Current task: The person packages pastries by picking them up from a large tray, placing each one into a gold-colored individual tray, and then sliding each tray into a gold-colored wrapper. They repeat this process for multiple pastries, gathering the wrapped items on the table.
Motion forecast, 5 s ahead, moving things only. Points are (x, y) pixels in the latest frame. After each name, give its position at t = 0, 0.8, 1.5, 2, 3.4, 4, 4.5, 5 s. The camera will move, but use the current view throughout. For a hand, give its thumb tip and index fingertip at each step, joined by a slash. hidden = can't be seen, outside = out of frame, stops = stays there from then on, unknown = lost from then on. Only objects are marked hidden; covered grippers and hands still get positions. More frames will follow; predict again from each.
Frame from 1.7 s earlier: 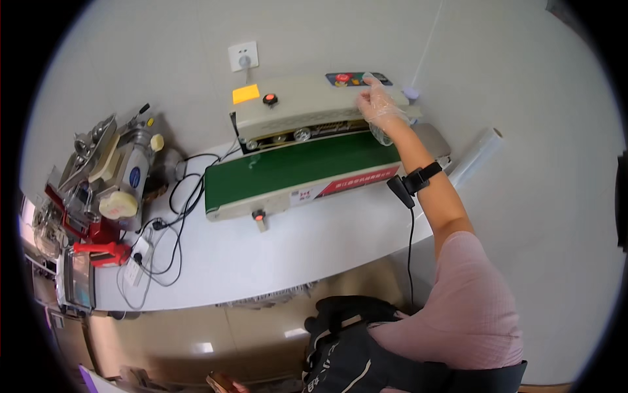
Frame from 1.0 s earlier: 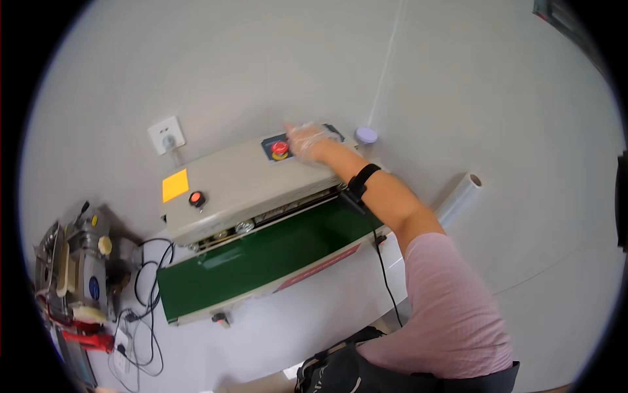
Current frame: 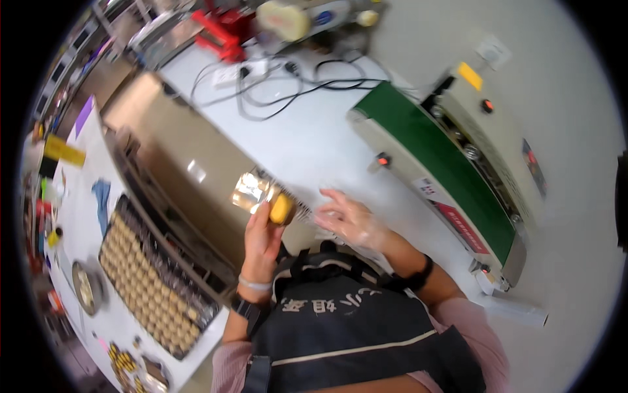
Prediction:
yellow pastry in gold wrapper: (267, 199) (275, 185) (273, 268) (175, 332) (124, 384) outside outside outside
left hand: (264, 202)/(272, 197) (277, 197)/(293, 188) (289, 268)/(299, 265) (191, 334)/(205, 336) (142, 390)/(132, 386) outside outside outside
right hand: (324, 221)/(327, 197) (295, 193)/(297, 178) (305, 271)/(281, 252) (200, 316)/(191, 318) (140, 384)/(133, 384) (149, 379)/(148, 374) (150, 379)/(150, 373) (136, 378)/(141, 379)

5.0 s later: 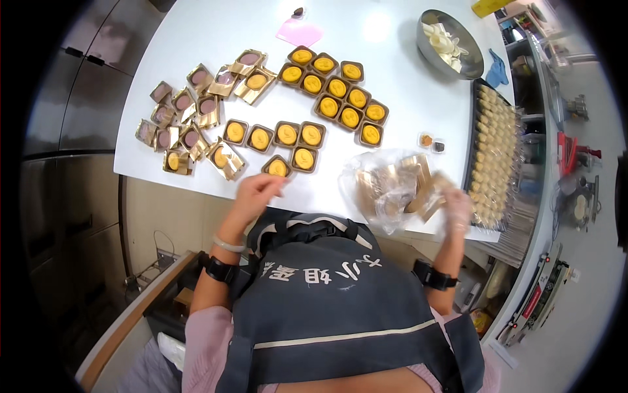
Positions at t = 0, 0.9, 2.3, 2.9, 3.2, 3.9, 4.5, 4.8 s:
gold foil wrapper: (431, 196) (164, 151) (207, 116) (217, 120) (214, 121) (235, 126) (227, 123) (230, 122)
yellow pastry in small gold tray: (234, 132) (234, 132) (230, 136) (233, 136) (223, 138) (238, 125) (229, 120) (232, 120)
left hand: (279, 184)/(284, 183) (178, 150)/(185, 146) (216, 119)/(232, 123) (226, 119)/(245, 126) (223, 119)/(238, 114) (239, 136)/(245, 147) (215, 128)/(217, 139) (207, 129)/(207, 143)
right hand: (444, 186)/(442, 192) (252, 122)/(260, 118) (251, 132)/(258, 137) (254, 132)/(262, 138) (243, 147)/(244, 121) (253, 144)/(256, 139) (423, 170)/(428, 172) (431, 171)/(435, 175)

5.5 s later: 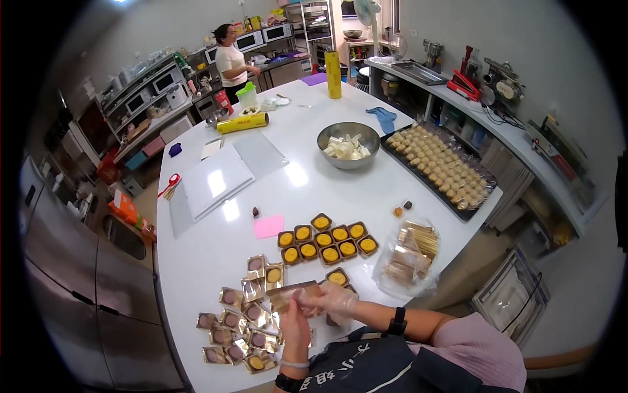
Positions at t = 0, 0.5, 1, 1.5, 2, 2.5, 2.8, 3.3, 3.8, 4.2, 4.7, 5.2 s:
gold foil wrapper: (292, 296) (284, 307) (282, 310) (267, 328) (260, 325) (268, 307) (278, 308) (296, 305) (299, 304) (304, 304) (303, 309) (297, 304)
yellow pastry in small gold tray: (307, 305) (307, 305) (307, 305) (307, 305) (300, 302) (296, 306) (294, 317) (295, 307) stops
left hand: (294, 302)/(299, 293) (287, 311)/(291, 309) (297, 313)/(299, 313) (270, 328)/(272, 328) (259, 328)/(262, 325) (265, 309)/(270, 307) (271, 308)/(277, 303) (281, 306)/(290, 302) (296, 307)/(309, 308) (303, 310)/(313, 315) (300, 316)/(306, 323) (291, 318)/(295, 327)
right hand: (306, 295)/(305, 302) (302, 318)/(309, 321) (308, 320)/(308, 317) (311, 293)/(313, 288) (309, 294)/(314, 293) (309, 300)/(313, 301) (305, 309)/(307, 309) (309, 312)/(300, 290) (313, 311)/(304, 299) (314, 308)/(314, 304) (372, 240)/(372, 235) (414, 224)/(419, 224)

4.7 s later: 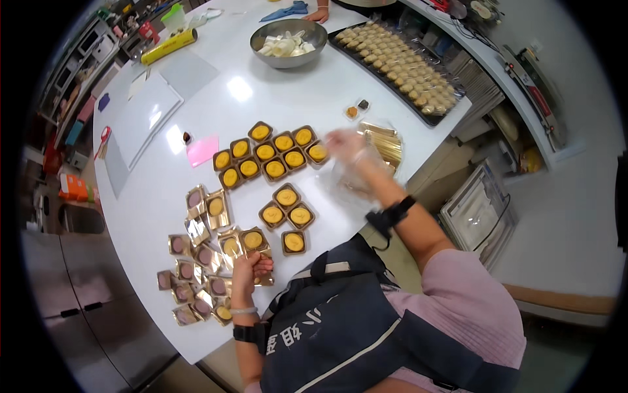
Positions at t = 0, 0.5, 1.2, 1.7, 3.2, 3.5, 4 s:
gold foil wrapper: hidden (390, 150) (271, 187) (245, 261) (221, 246) (220, 254) (231, 242)
yellow pastry in small gold tray: (273, 215) (273, 215) (273, 215) (273, 215) (255, 225) (255, 230) (251, 240)
left hand: (256, 249)/(264, 256) (247, 253)/(253, 261) (272, 229)/(277, 225) (246, 257)/(251, 253) (226, 243)/(229, 238) (220, 246)/(223, 244) (225, 240)/(230, 234)
right hand: (326, 147)/(325, 141) (375, 127)/(380, 127) (297, 175)/(293, 183) (266, 253)/(273, 251) (269, 216)/(279, 216) (269, 220)/(277, 219) (268, 234)/(275, 232)

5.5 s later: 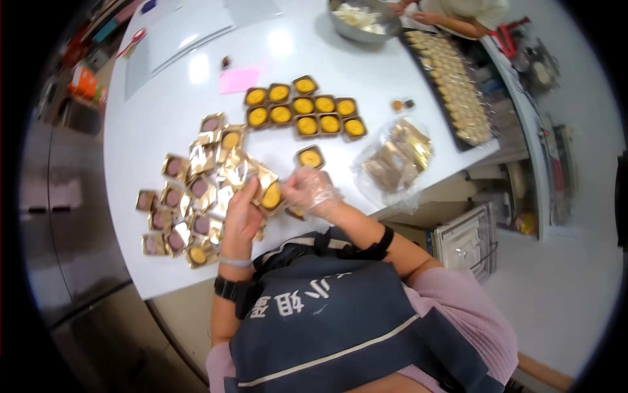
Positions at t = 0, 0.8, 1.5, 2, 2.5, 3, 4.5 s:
gold foil wrapper: (251, 179) (275, 177) (263, 152) stops
yellow pastry in small gold tray: (271, 196) (277, 176) (261, 151) stops
gold foil wrapper: hidden hidden hidden hidden (412, 128) (409, 130) (287, 210)
yellow pastry in small gold tray: (310, 157) (310, 157) (310, 157) (310, 157) (310, 157) (310, 157) (321, 144)
left hand: (254, 179)/(263, 176) (283, 186)/(293, 192) (259, 156)/(265, 163) (330, 170)/(331, 182) (395, 161)/(396, 166) (396, 144)/(396, 141) (287, 214)/(287, 213)
right hand: (283, 187)/(293, 188) (294, 185)/(301, 184) (412, 149)/(412, 144) (415, 135)/(417, 132) (417, 125)/(418, 128) (417, 133)/(409, 133) (316, 148)/(312, 148)

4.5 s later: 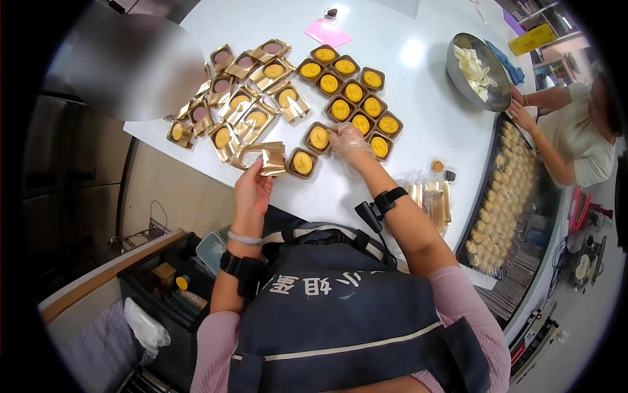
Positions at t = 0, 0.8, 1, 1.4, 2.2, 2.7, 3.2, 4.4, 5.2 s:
gold foil wrapper: (261, 157) (291, 141) (291, 140) (292, 137) (321, 148) (329, 160) (313, 123) (324, 126) (324, 126)
yellow pastry in small gold tray: (341, 135) (341, 143) (343, 142) (331, 155) (335, 165) (329, 159) (311, 121) (322, 124) (322, 124)
gold foil wrapper: hidden hidden hidden hidden hidden hidden hidden (339, 164) (246, 165)
left hand: (257, 160)/(259, 160) (287, 142)/(290, 140) (287, 142)/(291, 139) (296, 141)/(301, 138) (322, 148)/(339, 153) (342, 173)/(346, 188) (319, 125)/(320, 134) (330, 165)/(338, 165) (244, 165)/(245, 163)
right hand: (332, 133)/(332, 132) (358, 146)/(352, 146) (360, 145)/(355, 144) (347, 156)/(341, 151) (346, 174)/(351, 141) (345, 169)/(349, 158) (441, 176)/(446, 174) (354, 177)/(353, 176) (319, 156)/(319, 156)

